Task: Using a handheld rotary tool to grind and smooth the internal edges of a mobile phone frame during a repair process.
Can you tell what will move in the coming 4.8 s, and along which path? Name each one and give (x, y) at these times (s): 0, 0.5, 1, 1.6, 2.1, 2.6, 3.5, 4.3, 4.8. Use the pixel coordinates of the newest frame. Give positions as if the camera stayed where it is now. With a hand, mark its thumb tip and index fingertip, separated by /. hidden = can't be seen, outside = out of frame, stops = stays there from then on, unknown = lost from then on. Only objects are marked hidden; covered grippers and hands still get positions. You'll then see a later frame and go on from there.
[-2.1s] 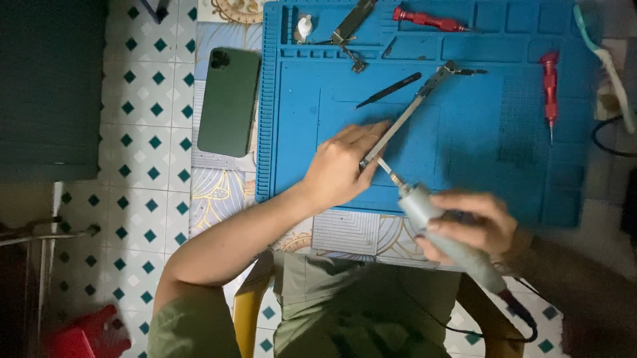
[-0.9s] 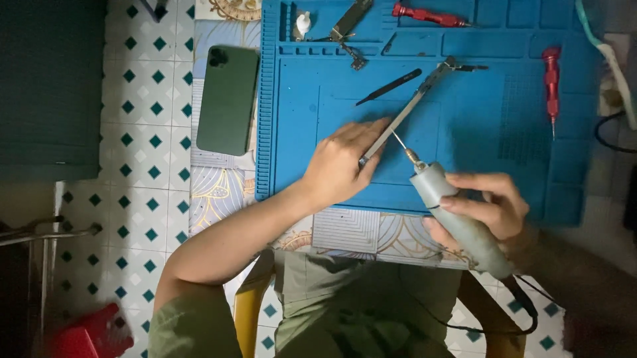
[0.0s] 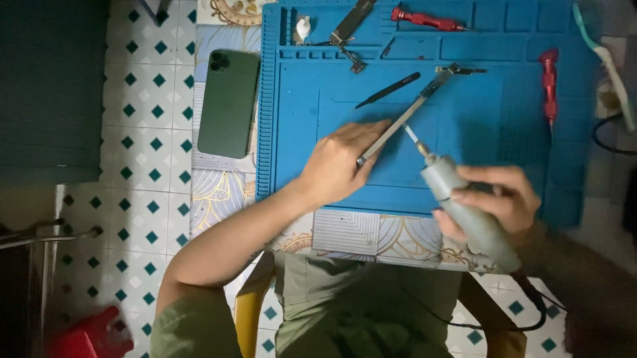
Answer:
gray corded rotary tool: (467, 212) (465, 217) (463, 221) (478, 206) (472, 209) (475, 210) (476, 207) (524, 175) (596, 169)
silver metal phone frame: (403, 115) (405, 116) (406, 115) (407, 116) (406, 115) (407, 116) (407, 116) (407, 134) (425, 151)
left hand: (378, 150)/(391, 125) (376, 151)/(388, 123) (376, 151)/(390, 121) (377, 150)/(390, 123) (377, 151)/(390, 123) (377, 150)/(390, 123) (376, 151)/(390, 123) (394, 166)/(400, 121) (380, 212)/(456, 154)
right hand: (437, 207)/(458, 195) (434, 213)/(454, 201) (431, 218)/(451, 204) (447, 195)/(473, 184) (441, 202)/(463, 190) (443, 205)/(468, 190) (445, 202)/(470, 188) (483, 172)/(530, 158) (556, 162)/(606, 126)

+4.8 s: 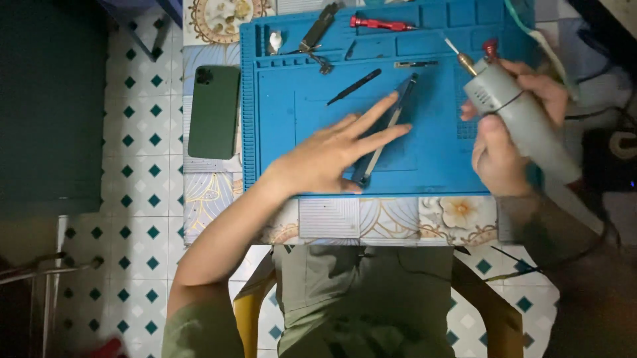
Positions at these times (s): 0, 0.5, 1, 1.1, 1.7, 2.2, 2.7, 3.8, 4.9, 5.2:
gray corded rotary tool: (520, 121) (557, 132) (526, 146) (507, 163) (460, 206) (450, 210) (462, 208) (448, 223) (447, 231) (441, 227)
silver metal phone frame: (385, 132) (394, 111) (401, 114) (391, 104) (373, 114) (368, 119) (366, 128) stops
left hand: (357, 196)/(408, 128) (367, 170)/(416, 100) (383, 109)/(368, 106) (366, 125)/(363, 124) (354, 149)/(363, 120) (355, 156)/(362, 126) (356, 165)/(363, 132) (357, 166)/(364, 131) (357, 173)/(363, 133) (358, 173)/(364, 134)
right hand: (487, 121)/(521, 84) (535, 128)/(547, 91) (485, 141)/(536, 109) (462, 168)/(501, 142) (429, 207)/(438, 189) (417, 210)/(424, 190) (432, 219)/(439, 188) (412, 232)/(420, 206) (420, 241)/(417, 211) (425, 225)/(413, 187)

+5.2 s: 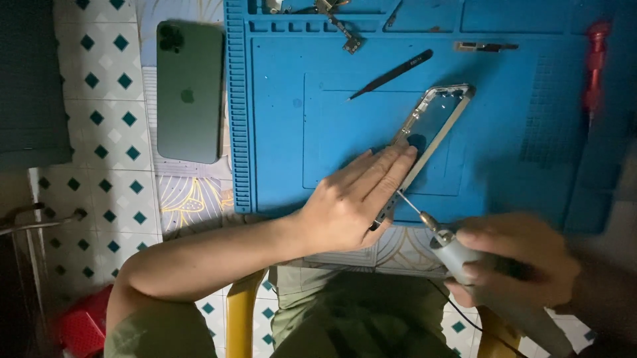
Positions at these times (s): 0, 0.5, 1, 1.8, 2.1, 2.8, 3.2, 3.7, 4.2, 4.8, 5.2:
gray corded rotary tool: (497, 295) (504, 286) (506, 282) (505, 285) (504, 281) (501, 281) (497, 288) (506, 267) (500, 284) (501, 284) (506, 264)
left hand: (396, 213)/(409, 158) (395, 213)/(407, 158) (390, 209)/(407, 158) (391, 206)/(407, 158) (388, 206)/(408, 158) (387, 202)/(407, 156) stops
right hand: (470, 279)/(464, 235) (456, 283)/(475, 259) (462, 278)/(478, 255) (457, 279)/(474, 259) (454, 275)/(474, 256) (471, 264)/(480, 226) (464, 267)/(467, 225) (454, 261)/(480, 243) (461, 268)/(478, 229) (453, 269)/(474, 228) (452, 254)/(479, 240)

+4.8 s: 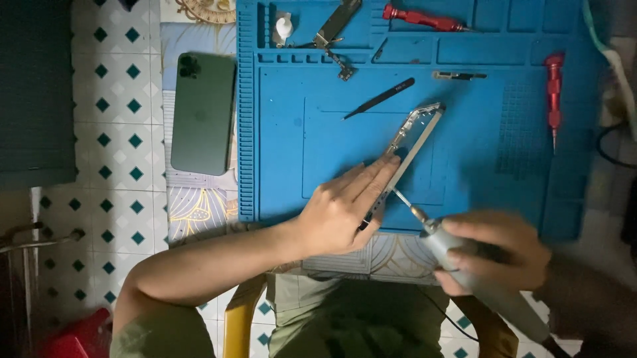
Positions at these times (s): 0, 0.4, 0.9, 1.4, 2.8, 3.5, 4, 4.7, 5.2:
gray corded rotary tool: (481, 279) (487, 264) (481, 278) (481, 264) (497, 255) (493, 252) (487, 250) (492, 252) (493, 254)
right hand: (439, 269)/(454, 228) (439, 258)/(461, 242) (437, 269)/(453, 253) (435, 255)/(450, 232) (453, 255)/(478, 228) (443, 245)/(474, 226) (436, 238)/(472, 224) (440, 237)/(474, 226) (443, 239)/(478, 227)

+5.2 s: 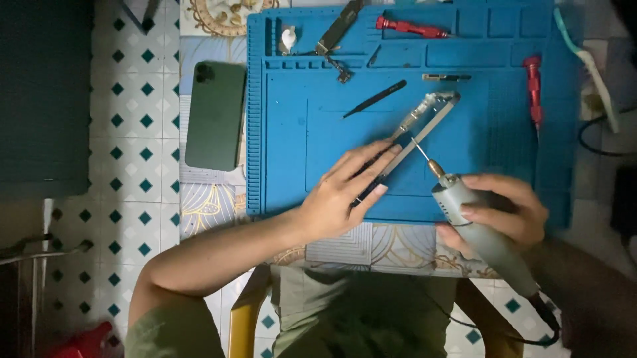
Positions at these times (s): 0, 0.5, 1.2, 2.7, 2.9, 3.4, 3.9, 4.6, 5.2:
gray corded rotary tool: (483, 236) (486, 236) (471, 232) (465, 236) (470, 228) (466, 235) (463, 242) (460, 247) (468, 247)
silver metal phone frame: (401, 147) (397, 141) (389, 137) (392, 141) (391, 140) (391, 141) (390, 141) (388, 141) (393, 144)
left hand: (384, 188)/(394, 151) (381, 180)/(389, 144) (377, 179)/(383, 143) (377, 180)/(385, 144) (377, 180)/(384, 143) (377, 180)/(386, 145) stops
right hand: (437, 226)/(467, 210) (439, 226)/(470, 214) (432, 231)/(444, 205) (426, 236)/(442, 215) (433, 228)/(451, 206) (429, 231)/(444, 213) (426, 243)/(439, 223) (424, 247)/(427, 220) (429, 251)/(440, 228)

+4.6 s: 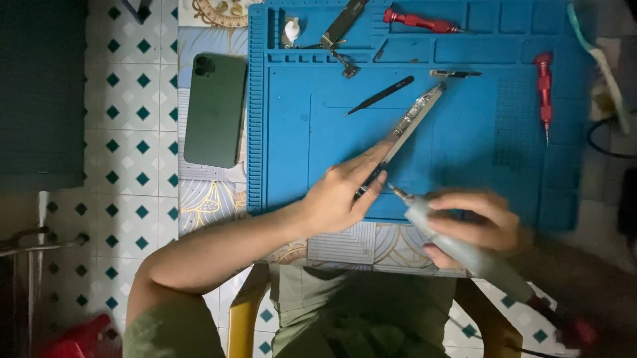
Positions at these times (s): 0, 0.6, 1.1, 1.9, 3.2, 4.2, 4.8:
gray corded rotary tool: (466, 250) (475, 250) (476, 249) (479, 249) (476, 249) (476, 254) (472, 255)
silver metal phone frame: (397, 140) (402, 143) (402, 143) (403, 143) (404, 144) (409, 148) (409, 150)
right hand: (428, 249)/(433, 222) (435, 253)/(447, 230) (438, 254)/(450, 231) (438, 251)/(450, 229) (436, 250)/(450, 228) (437, 251)/(450, 233) (431, 251)/(445, 230)

